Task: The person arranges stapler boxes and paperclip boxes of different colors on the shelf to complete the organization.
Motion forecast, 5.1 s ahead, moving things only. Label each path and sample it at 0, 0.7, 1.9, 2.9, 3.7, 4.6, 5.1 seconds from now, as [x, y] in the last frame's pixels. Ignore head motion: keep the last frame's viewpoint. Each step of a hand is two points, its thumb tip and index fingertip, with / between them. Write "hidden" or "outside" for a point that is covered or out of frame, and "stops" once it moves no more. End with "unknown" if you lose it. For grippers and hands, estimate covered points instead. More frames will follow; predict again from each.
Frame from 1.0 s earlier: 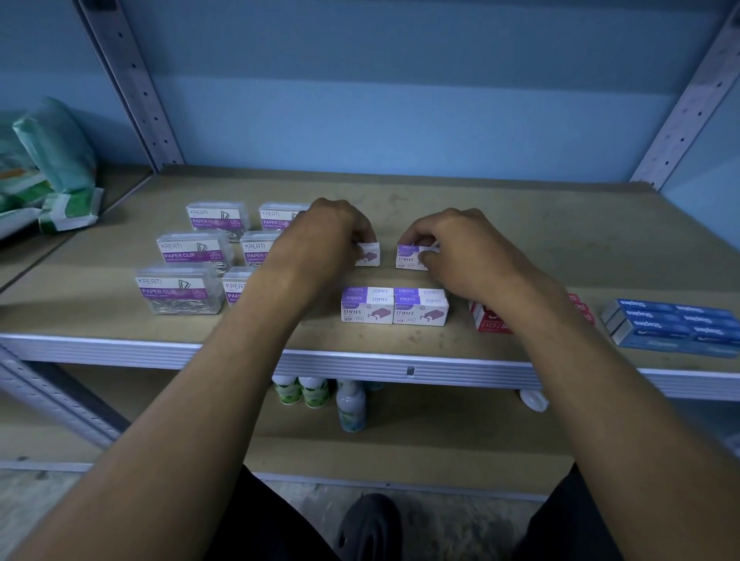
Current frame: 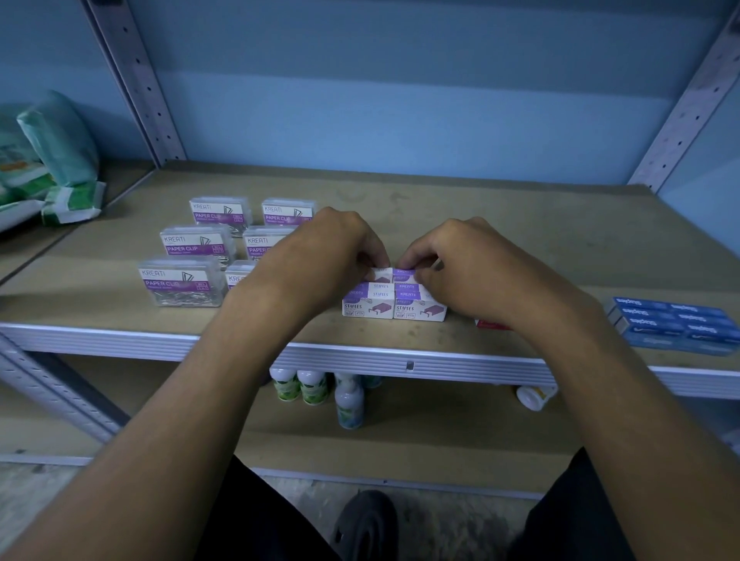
clear paperclip box with purple label: [198, 244] [198, 244] [198, 244] [190, 241] [204, 247] [201, 260] [201, 261]
clear paperclip box with purple label: [265, 243] [265, 243] hidden [270, 242] [275, 245] [273, 260] [274, 261]
clear paperclip box with purple label: [239, 275] [239, 275] [239, 275] [239, 275] [239, 275] [239, 275] [255, 288]
left hand: [367, 265]/[390, 262] [389, 285]/[393, 261] [373, 260]/[374, 234] [210, 232]/[201, 211] [200, 231]/[223, 213] [193, 243]/[217, 233] [197, 288]/[206, 233]
right hand: [425, 265]/[395, 269] [415, 263]/[392, 267] [394, 261]/[392, 234] [268, 245]/[253, 215] [284, 234]/[255, 219] [253, 243]/[255, 239] [256, 288]/[253, 240]

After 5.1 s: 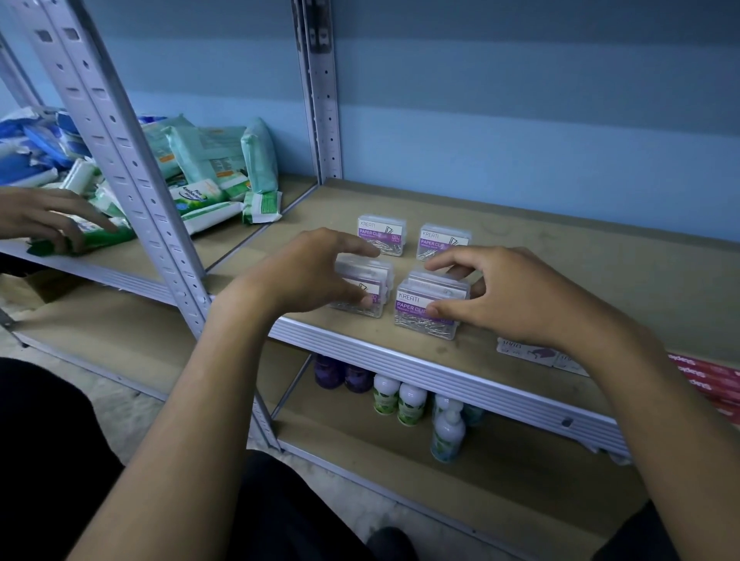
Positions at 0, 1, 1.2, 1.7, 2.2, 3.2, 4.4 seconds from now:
clear paperclip box with purple label: [382, 235] [382, 235] [382, 235] [383, 233] [384, 238] [387, 256] [381, 259]
clear paperclip box with purple label: [443, 242] [443, 242] [443, 242] [445, 242] [443, 243] [440, 264] [441, 265]
left hand: [368, 299]/[379, 251] [389, 232]/[384, 223] [386, 226]/[378, 200] [389, 235]/[390, 214] [383, 238]/[387, 220] [388, 251]/[397, 239] [387, 311]/[407, 247]
right hand: [426, 309]/[424, 264] [439, 250]/[441, 241] [454, 241]/[449, 227] [462, 238]/[445, 219] [463, 240]/[443, 227] [465, 257]/[441, 251] [426, 320]/[427, 260]

